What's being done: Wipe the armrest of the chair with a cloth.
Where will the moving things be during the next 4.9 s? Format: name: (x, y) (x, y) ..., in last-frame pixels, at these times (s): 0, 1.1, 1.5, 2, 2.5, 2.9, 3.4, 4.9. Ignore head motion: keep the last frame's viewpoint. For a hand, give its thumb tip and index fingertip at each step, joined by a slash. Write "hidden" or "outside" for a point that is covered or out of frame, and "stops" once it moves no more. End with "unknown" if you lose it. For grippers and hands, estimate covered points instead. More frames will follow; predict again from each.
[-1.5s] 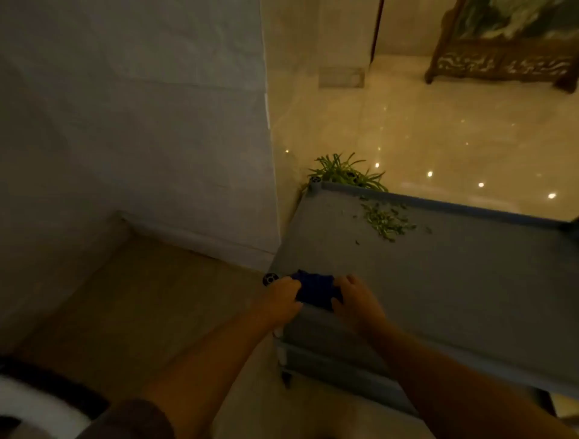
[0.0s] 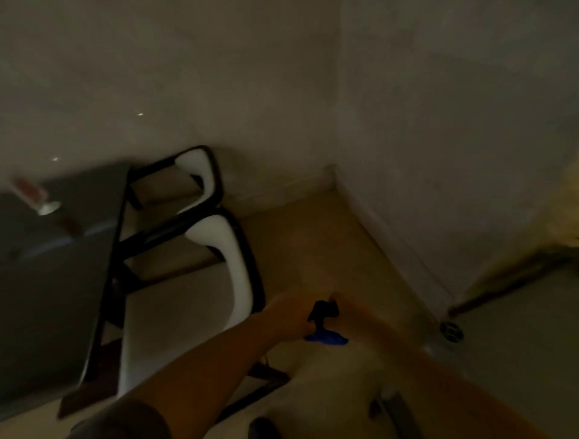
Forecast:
blue cloth: (324, 323) (259, 302) (254, 271) (239, 228) (226, 205) (222, 205) (240, 234) (250, 209)
left hand: (312, 322)/(312, 324) (250, 304)/(247, 301) (248, 271)/(245, 272) (233, 228)/(228, 229) (222, 204)/(217, 203) (218, 206)/(216, 206) (235, 233)/(234, 229) (242, 207)/(239, 210)
right hand: (323, 319)/(328, 306) (256, 298)/(262, 292) (254, 269)/(260, 261) (239, 227)/(246, 220) (228, 203)/(231, 201) (223, 202)/(225, 201) (241, 231)/(237, 224) (250, 204)/(253, 204)

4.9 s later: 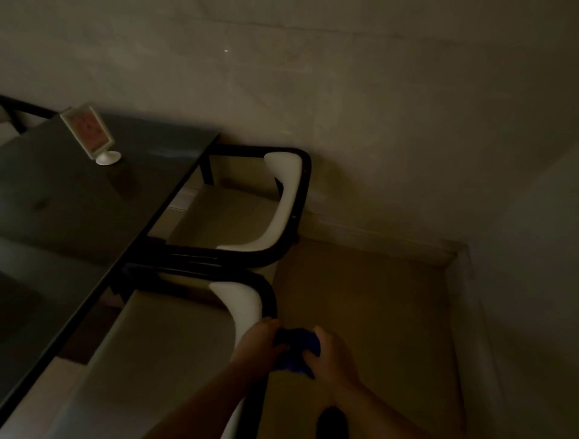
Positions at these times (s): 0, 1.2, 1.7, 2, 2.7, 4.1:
blue cloth: (296, 349) (285, 234) (292, 221) (299, 201) (305, 153) (300, 196)
left hand: (286, 338)/(280, 334) (280, 229)/(276, 226) (290, 214)/(284, 210) (297, 195)/(291, 193) (300, 150)/(296, 149) (298, 195)/(297, 189)
right hand: (300, 345)/(306, 343) (285, 229)/(296, 223) (295, 212)/(305, 208) (301, 194)/(309, 190) (309, 151)/(314, 148) (299, 187)/(298, 190)

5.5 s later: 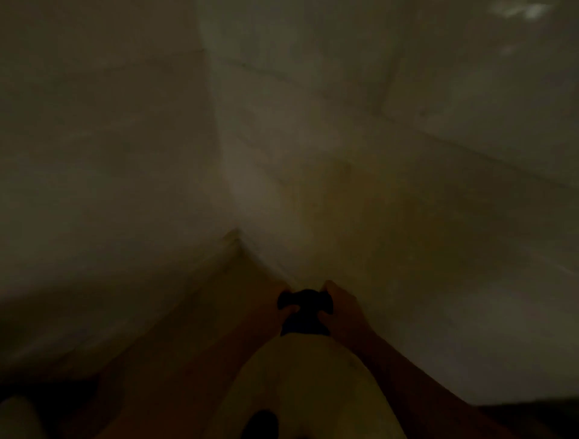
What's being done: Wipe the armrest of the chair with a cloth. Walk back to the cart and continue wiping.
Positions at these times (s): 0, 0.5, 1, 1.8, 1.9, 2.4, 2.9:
blue cloth: (305, 310) (466, 415) outside hidden hidden hidden hidden
left hand: (298, 301)/(294, 292) (464, 397)/(456, 385) outside unknown
right hand: (318, 311)/(318, 295) (485, 438)/outside outside unknown

